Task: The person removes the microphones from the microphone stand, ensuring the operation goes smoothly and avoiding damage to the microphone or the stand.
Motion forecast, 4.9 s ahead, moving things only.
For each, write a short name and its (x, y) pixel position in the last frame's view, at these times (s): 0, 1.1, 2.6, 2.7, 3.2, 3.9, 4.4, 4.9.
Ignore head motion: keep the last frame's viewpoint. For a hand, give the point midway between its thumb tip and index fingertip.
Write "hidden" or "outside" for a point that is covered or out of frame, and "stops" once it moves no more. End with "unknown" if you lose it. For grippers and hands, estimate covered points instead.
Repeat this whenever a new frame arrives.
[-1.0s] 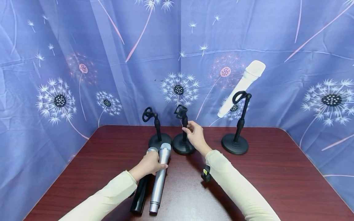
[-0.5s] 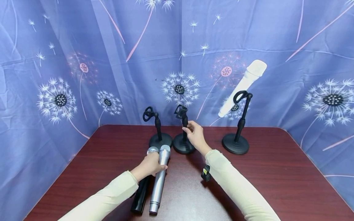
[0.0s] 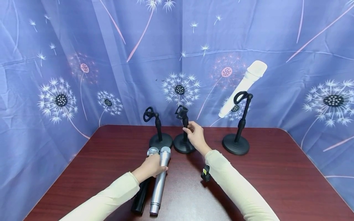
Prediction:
left hand: (166, 168) (165, 167) (164, 163) (166, 161) (176, 151) (193, 135) (208, 122) (220, 105)
right hand: (185, 126) (186, 125) (189, 131) (191, 132) (201, 132) (219, 128) (237, 122) (250, 120)

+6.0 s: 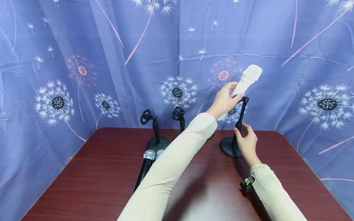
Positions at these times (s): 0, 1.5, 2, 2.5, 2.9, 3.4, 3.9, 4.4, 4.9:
white microphone: (239, 91) (225, 90) (214, 91) (210, 92) (207, 93) (206, 95) (205, 95) (203, 96) (200, 97)
black telescoping microphone stand: (238, 128) (228, 127) (219, 128) (215, 129) stops
left hand: (243, 89) (228, 88) (218, 90) (215, 90) (213, 91) (211, 93) (210, 91) (207, 93) (203, 92)
right hand: (240, 125) (228, 124) (219, 126) (214, 128) (212, 129) stops

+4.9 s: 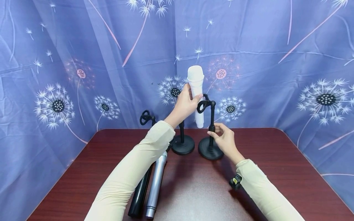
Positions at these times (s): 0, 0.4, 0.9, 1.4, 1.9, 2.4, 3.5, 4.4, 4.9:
white microphone: (197, 96) (195, 100) (190, 114) (186, 126) (185, 137) (179, 149) (172, 174) (170, 181) (171, 182)
left hand: (200, 91) (197, 93) (193, 107) (189, 118) (188, 127) (182, 137) (175, 162) (175, 169) (175, 169)

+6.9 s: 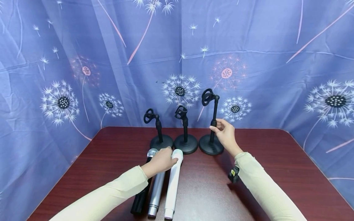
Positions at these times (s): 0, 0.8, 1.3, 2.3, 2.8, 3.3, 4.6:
left hand: (176, 159) (201, 115) (210, 90) (216, 89) (217, 90) (217, 92) (215, 109)

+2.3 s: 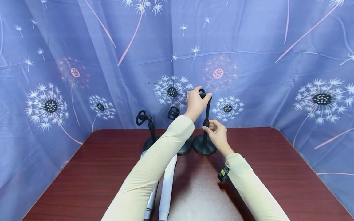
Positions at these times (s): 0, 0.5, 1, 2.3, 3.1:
left hand: (208, 89) (208, 91) (209, 92) (207, 109) (207, 109)

